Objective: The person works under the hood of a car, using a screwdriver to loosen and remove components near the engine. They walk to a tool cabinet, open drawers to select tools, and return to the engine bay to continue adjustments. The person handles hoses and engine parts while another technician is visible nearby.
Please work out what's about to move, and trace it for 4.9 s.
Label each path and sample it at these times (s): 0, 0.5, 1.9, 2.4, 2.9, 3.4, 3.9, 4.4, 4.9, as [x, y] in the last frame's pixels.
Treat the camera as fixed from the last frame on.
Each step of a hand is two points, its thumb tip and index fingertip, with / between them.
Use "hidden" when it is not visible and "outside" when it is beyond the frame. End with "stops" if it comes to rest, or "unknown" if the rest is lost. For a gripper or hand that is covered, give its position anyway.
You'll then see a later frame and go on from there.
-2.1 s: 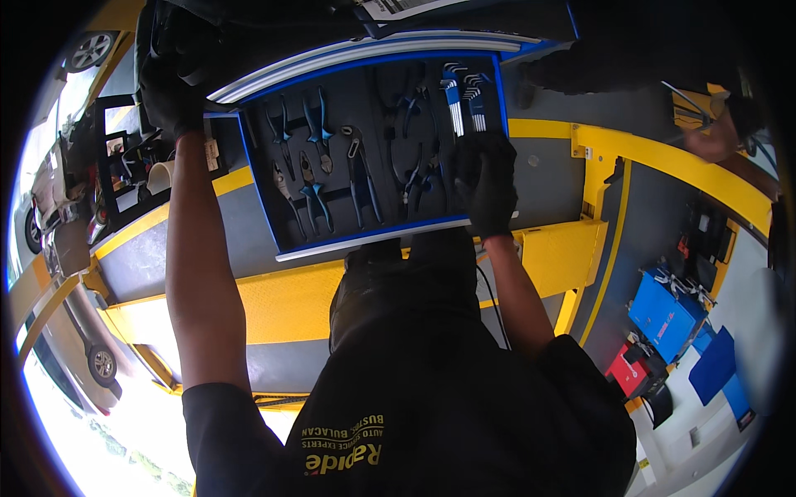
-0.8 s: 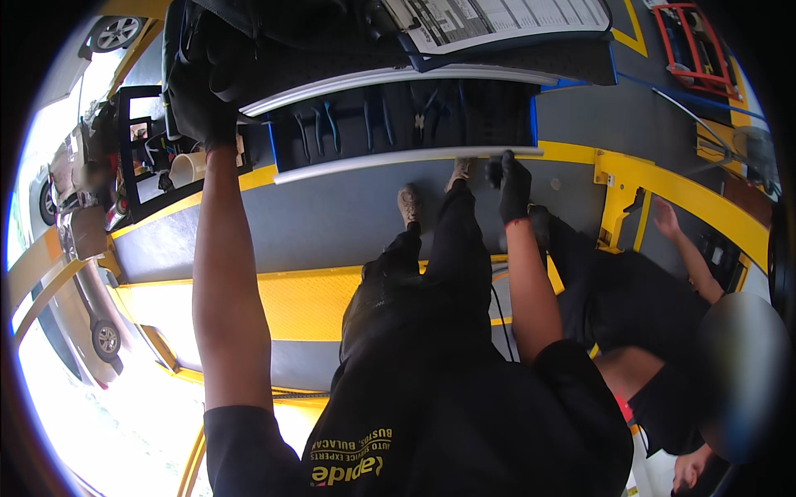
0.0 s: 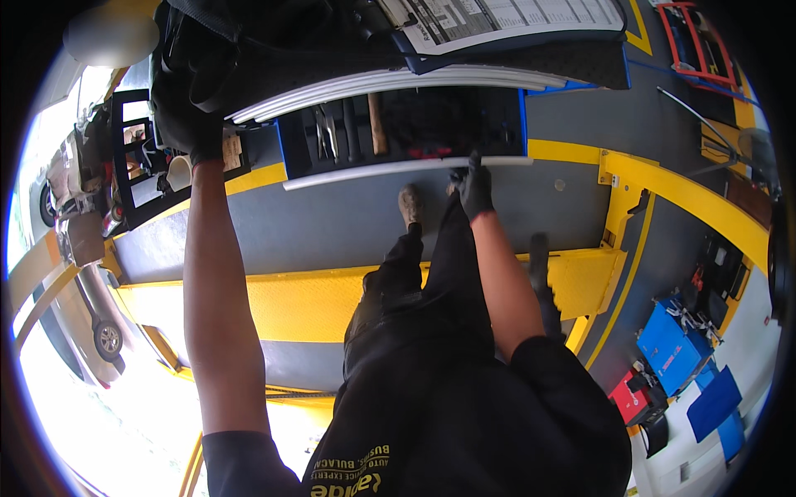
blue drawer of hammers and screwdrivers: [404, 130] [405, 162] hidden hidden hidden hidden hidden hidden hidden
blue drawer of sockets and wrenches: hidden hidden [402, 116] [410, 155] [411, 147] [422, 152] hidden hidden hidden
red-handled screwdriver: hidden hidden [466, 106] [466, 106] [496, 197] [480, 201] [633, 248] [649, 250] [711, 158]
left hand: [217, 84]/[175, 72] [209, 81]/[175, 67] [190, 91]/[160, 85] [204, 67]/[173, 62] [215, 69]/[172, 59] [204, 122]/[166, 117] [282, 205]/[266, 198] unknown
right hand: [475, 149]/[458, 158] [475, 216]/[461, 238] [442, 124]/[438, 123] [448, 199]/[452, 211] [498, 184]/[489, 191] [481, 185]/[474, 186] [627, 243]/[630, 243] [639, 242]/[639, 247] [616, 245]/[614, 256]

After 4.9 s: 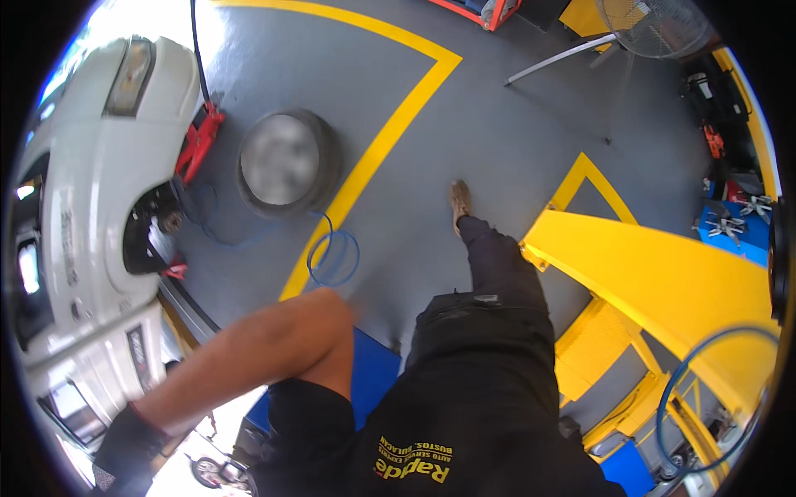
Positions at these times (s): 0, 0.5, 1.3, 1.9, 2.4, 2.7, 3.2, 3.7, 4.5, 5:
red-handled screwdriver: [565, 245] [518, 41] outside outside outside outside outside outside [172, 6] [151, 23]
left hand: [74, 242]/[45, 248] [193, 74]/[189, 68] outside outside unknown
right hand: [529, 400]/[534, 406] [516, 55]/[521, 57] outside outside outside outside outside outside [172, 8]/[175, 7] [148, 25]/[151, 23]

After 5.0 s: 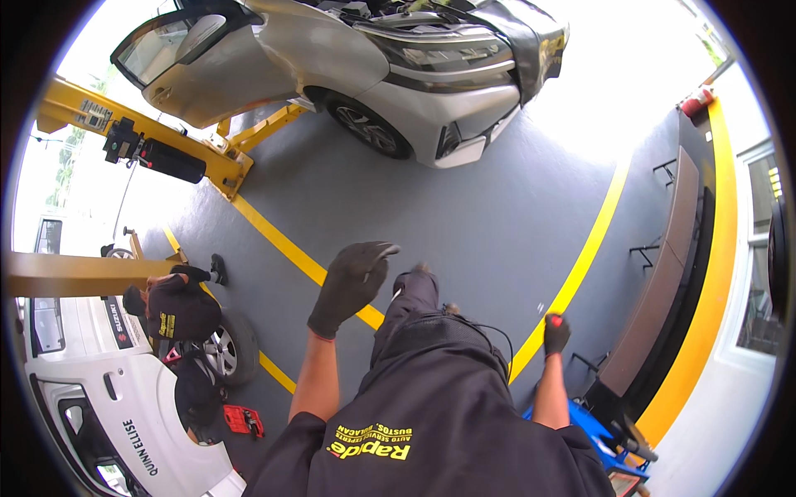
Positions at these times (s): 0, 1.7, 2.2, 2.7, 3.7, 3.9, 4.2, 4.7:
red-handled screwdriver: [555, 321] outside hidden hidden outside outside stops
left hand: [382, 262]/[394, 249] outside outside outside outside outside outside outside
right hand: [548, 316]/[553, 319] outside unknown

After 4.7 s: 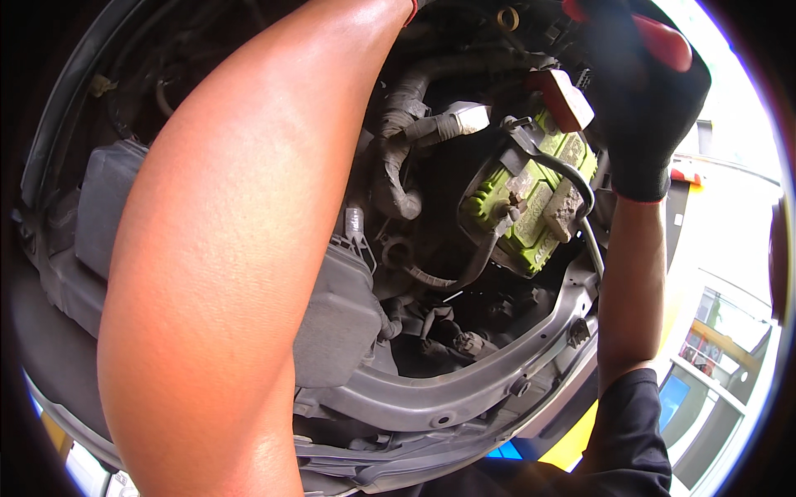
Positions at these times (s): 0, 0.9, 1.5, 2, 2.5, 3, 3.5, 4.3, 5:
red-handled screwdriver: [637, 32] [645, 76] [659, 47] [603, 39] [540, 53] [492, 70] [721, 175] outside outside
right hand: [621, 22]/outside [609, 49]/[604, 18] [628, 25]/[627, 15] outside/[569, 4] unknown

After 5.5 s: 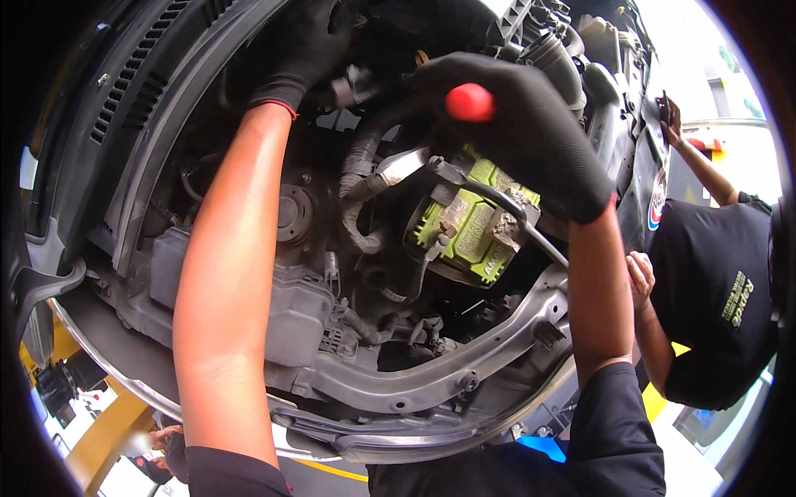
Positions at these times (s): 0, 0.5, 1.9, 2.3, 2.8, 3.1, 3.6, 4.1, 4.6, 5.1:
red-handled screwdriver: [469, 102] [699, 435] outside outside outside stops
left hand: [346, 4]/outside [348, 2]/outside [535, 431]/[535, 420] [571, 439]/[567, 433] [591, 457]/[588, 452] [590, 491]/[589, 488] outside outside outside [597, 489]/[596, 481]
right hand: [445, 121]/[430, 83] [693, 381]/[694, 357] outside outside outside outside outside outside outside outside

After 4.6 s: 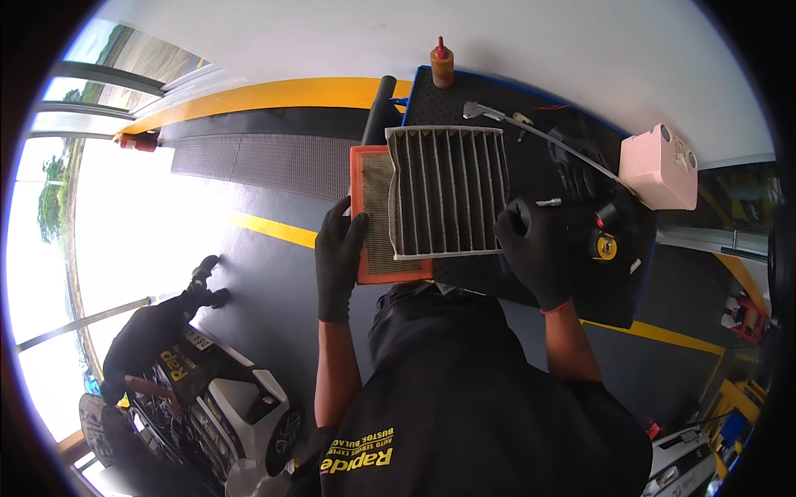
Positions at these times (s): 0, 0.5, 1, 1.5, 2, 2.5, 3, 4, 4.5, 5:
red-handled screwdriver: [523, 227] [523, 227] [523, 227] [523, 227] [545, 216] [561, 230] [549, 198] stops
orange-framed engine air filter: [376, 214] [286, 228] [339, 180] [339, 172] stops
gray pleated cabin filter: [448, 191] [286, 198] [340, 157] [344, 162] stops
blue-handled ratchet wrench: [495, 229] [495, 229] [495, 229] [495, 229] [483, 197] [519, 165] [529, 197] stops
long steel vernier caliper: [545, 137] [545, 137] [545, 137] [545, 137] [545, 137] [545, 137] [537, 124] [568, 119] [539, 125] [511, 107]
small steel wrench: [547, 203] [547, 203] [547, 203] [547, 203] [483, 217] [504, 158] [504, 158] hidden hidden hidden
chrome socket extension: [462, 205] [462, 205] [462, 205] [462, 205] [460, 202] [452, 165] [452, 165] [499, 152] [491, 159] [491, 159]
left hand: [366, 216]/[356, 203] [278, 224]/[286, 216] [334, 173]/[339, 169] [325, 189]/[319, 188] [270, 252]/[273, 249] [321, 362]/[325, 361] [289, 327]/[286, 319] [514, 183]/[518, 164] [462, 212]/[466, 190] [453, 213]/[459, 195]
right hand: [502, 218]/[509, 225] [347, 215]/[359, 217] [358, 209]/[361, 201] [346, 209]/[350, 197] [485, 222]/[499, 194] [518, 167]/[529, 165] [556, 130]/[558, 128] [564, 127]/[572, 129] [533, 131]/[544, 128] [525, 117]/[527, 99]

